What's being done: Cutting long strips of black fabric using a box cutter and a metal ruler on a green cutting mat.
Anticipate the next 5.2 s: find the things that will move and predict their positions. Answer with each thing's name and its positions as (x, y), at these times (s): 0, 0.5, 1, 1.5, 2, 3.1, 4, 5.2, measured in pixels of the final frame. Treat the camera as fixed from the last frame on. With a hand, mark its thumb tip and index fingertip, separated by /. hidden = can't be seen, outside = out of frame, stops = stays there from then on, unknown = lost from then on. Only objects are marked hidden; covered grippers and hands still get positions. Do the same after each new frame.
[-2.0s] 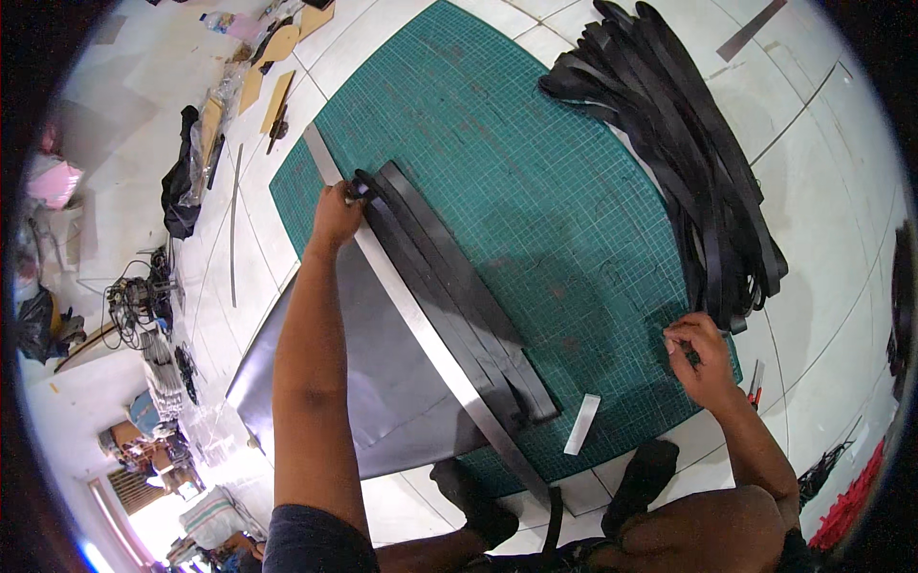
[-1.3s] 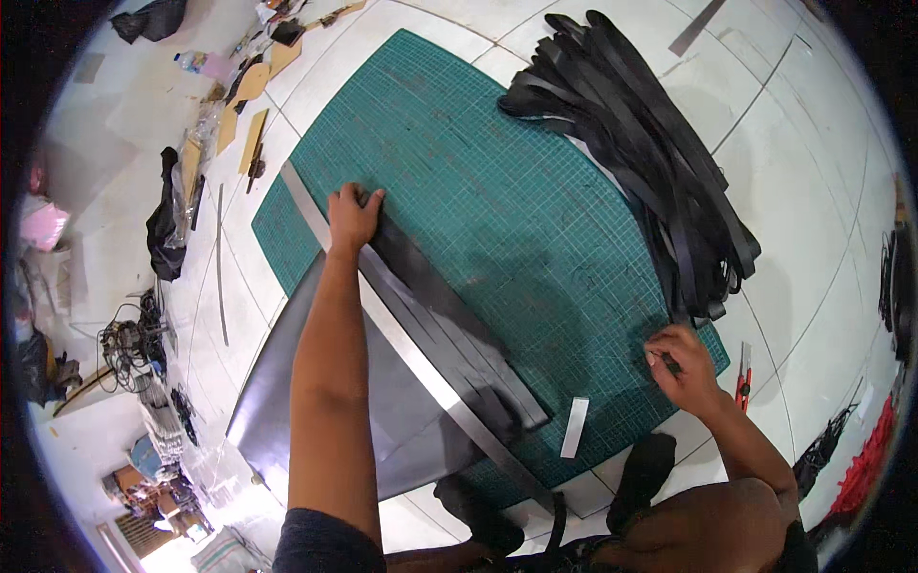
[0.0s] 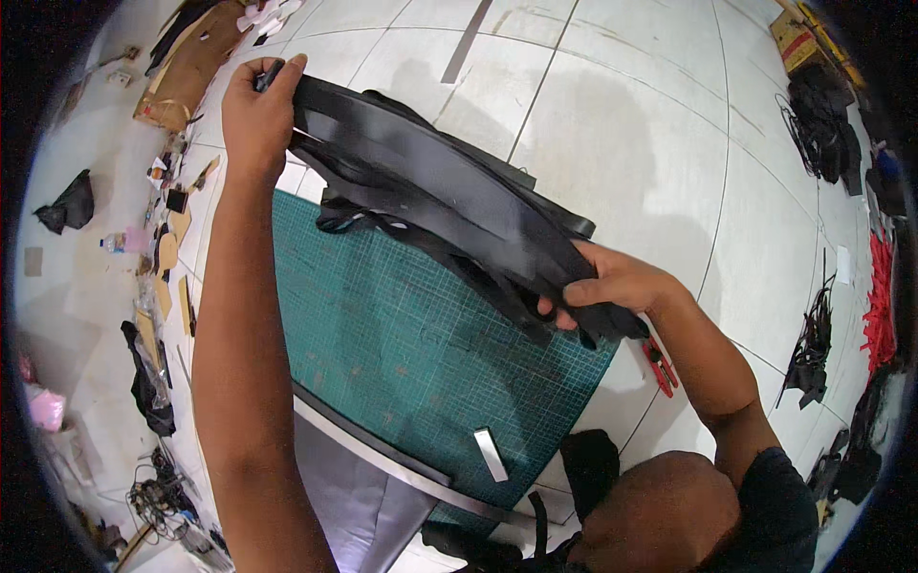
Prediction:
long metal ruler: (384, 464) (384, 464) (384, 464) (384, 464) (359, 431) (360, 419) (382, 416) (375, 406)
small white rectangular template: (491, 454) (491, 454) (491, 454) (491, 454) (491, 454) (376, 427) (498, 502) (489, 487)
left hand: (302, 55)/(288, 70) (279, 223)/(245, 196) (290, 474)/(270, 449) (322, 439)/(296, 415) (331, 437)/(300, 414) (335, 405)/(282, 372) (324, 395)/(269, 361) (316, 392)/(273, 361)
right hand: (564, 275)/(537, 279) (521, 249)/(540, 221) (546, 293)/(554, 247) (553, 462)/(540, 419) (412, 459)/(415, 435) (392, 408)/(404, 387) (503, 509)/(511, 486) (489, 490)/(503, 467)

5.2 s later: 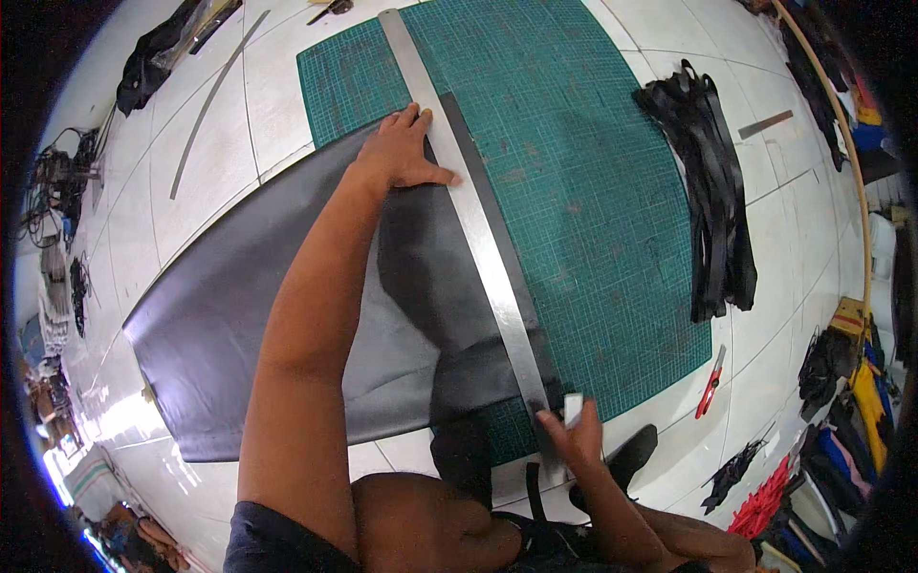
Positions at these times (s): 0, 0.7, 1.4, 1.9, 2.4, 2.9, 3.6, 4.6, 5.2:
long metal ruler: (483, 251) (472, 217) (466, 211) (475, 238) (489, 272) (491, 273) (487, 260) stops
small white rectangular template: (572, 410) (457, 124) (458, 124) (500, 240) (548, 384) (551, 380) (558, 376) (656, 368) (656, 368)
red box cutter: (710, 384) (710, 384) (710, 384) (710, 384) (710, 384) (710, 384) (710, 384) (624, 253) (455, 116)
left hand: (451, 182)/(423, 109) (438, 144)/(426, 113) (436, 147)/(423, 116) (436, 145)/(423, 113) (438, 186)/(419, 102) (441, 187)/(416, 103) (432, 188)/(411, 107) (459, 241)/(434, 144) (465, 247)/(448, 150)
right hand: (545, 414)/(570, 398) (458, 118)/(473, 115) (449, 126)/(462, 124) (498, 237)/(509, 227) (544, 387)/(553, 371) (538, 387)/(551, 372) (551, 383)/(565, 370) (605, 273)/(614, 258) (449, 143)/(473, 130)

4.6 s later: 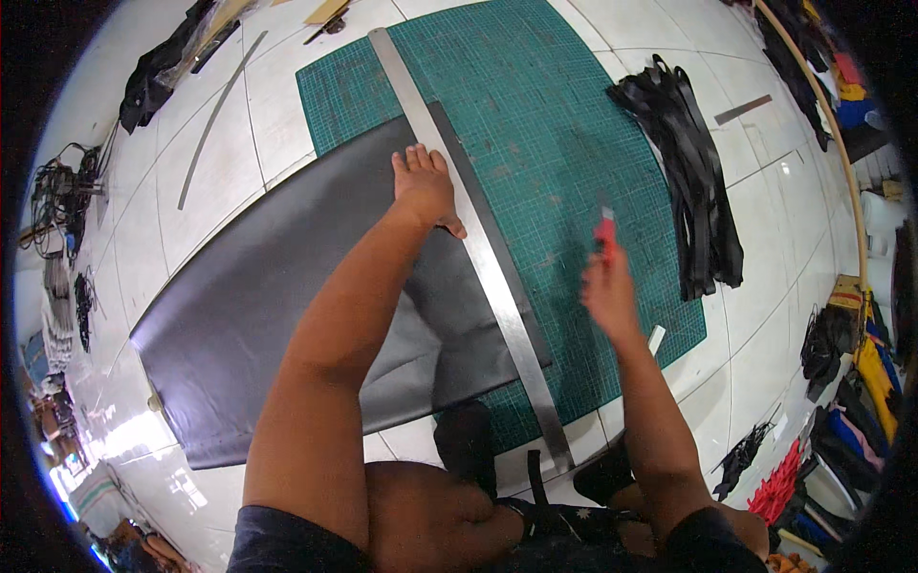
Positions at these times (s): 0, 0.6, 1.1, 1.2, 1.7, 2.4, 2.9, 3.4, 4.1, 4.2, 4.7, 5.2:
red box cutter: (607, 236) (439, 120) (445, 144) (461, 173) (553, 389) (501, 183) (434, 115) (497, 255) (505, 198) (469, 143) (429, 107) (507, 269)
left hand: (452, 237)/(425, 150) (458, 242)/(438, 154) (456, 241)/(436, 157) (457, 235)/(432, 150) (454, 232)/(428, 146) (465, 238)/(436, 151) (461, 242)/(443, 156) (457, 239)/(428, 150) (465, 236)/(434, 149) (463, 238)/(433, 150) (459, 242)/(436, 152) (457, 235)/(429, 147)
right hand: (591, 258)/(600, 244) (439, 148)/(460, 135) (449, 174)/(468, 159) (469, 207)/(484, 190) (558, 419)/(569, 405) (508, 215)/(522, 204) (440, 140)/(457, 126) (510, 291)/(521, 273) (517, 231)/(530, 220) (482, 175)/(498, 165) (436, 152)/(450, 133) (520, 306)/(528, 285)

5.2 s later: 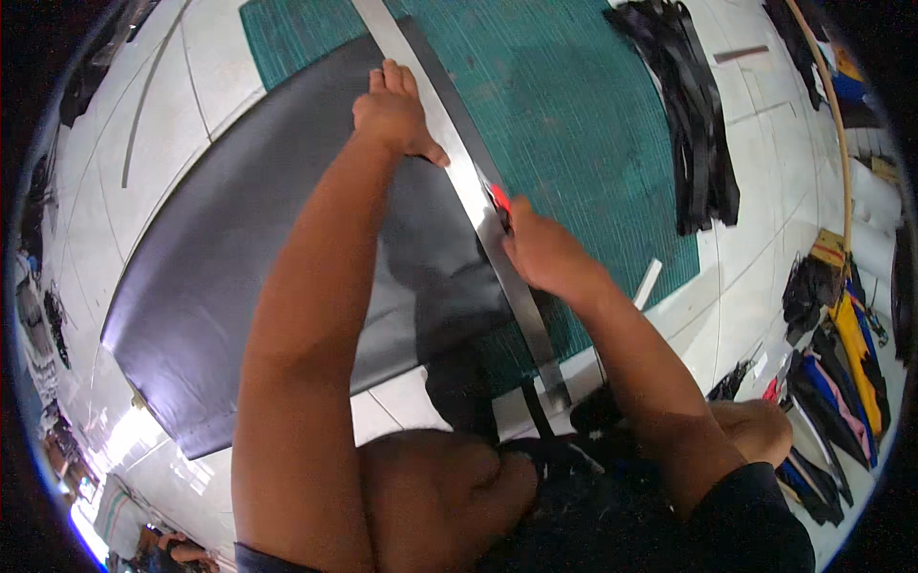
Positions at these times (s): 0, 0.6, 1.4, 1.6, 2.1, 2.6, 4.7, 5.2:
long metal ruler: (469, 189) (469, 189) (469, 189) (456, 167) (456, 171) (441, 172) (400, 175) (400, 175)
red box cutter: (501, 199) (579, 323) (571, 331) (569, 336) (542, 348) (536, 356) (505, 334) (505, 335)
single black fabric strip: hidden (479, 166) (482, 133) stops
left hand: (436, 162)/(400, 65) (423, 78)/(387, 50) (419, 9)/outside (402, 35)/(378, 18) (421, 67)/(386, 30) (409, 74)/(373, 37) (353, 65)/(338, 39) (347, 65)/(334, 38)
right hand: (513, 238)/(519, 215) (575, 351)/(587, 344) (560, 357)/(571, 350) (546, 363)/(567, 349) (533, 376)/(552, 355) (530, 382)/(546, 358) (510, 372)/(524, 352) (511, 373)/(524, 352)

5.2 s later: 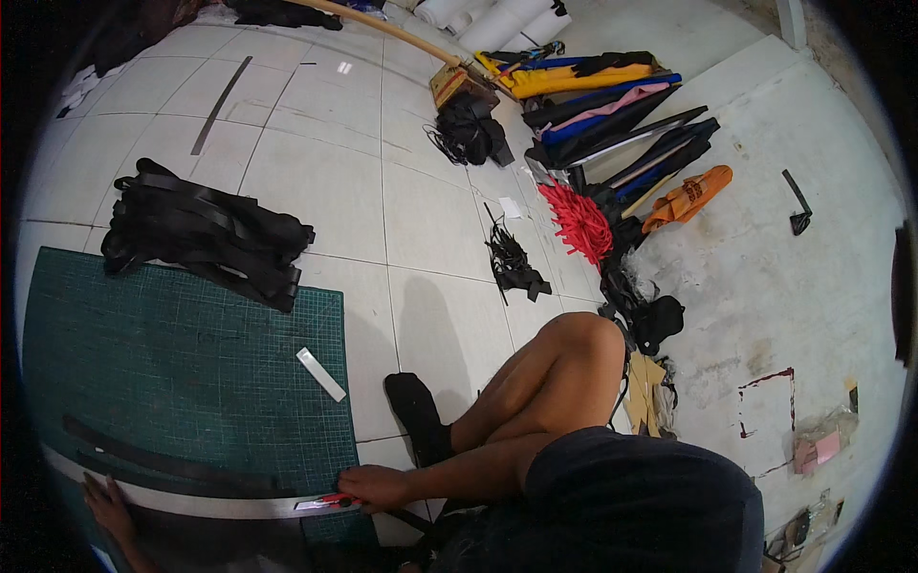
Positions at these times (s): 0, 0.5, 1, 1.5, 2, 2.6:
red box cutter: (328, 501) (328, 500) (331, 498) (328, 497) (322, 480) (323, 482)
right hand: (367, 508)/(349, 492) (365, 507)/(350, 492) (366, 508)/(350, 490) (362, 508)/(352, 490) (349, 490)/(344, 477) (348, 490)/(338, 475)

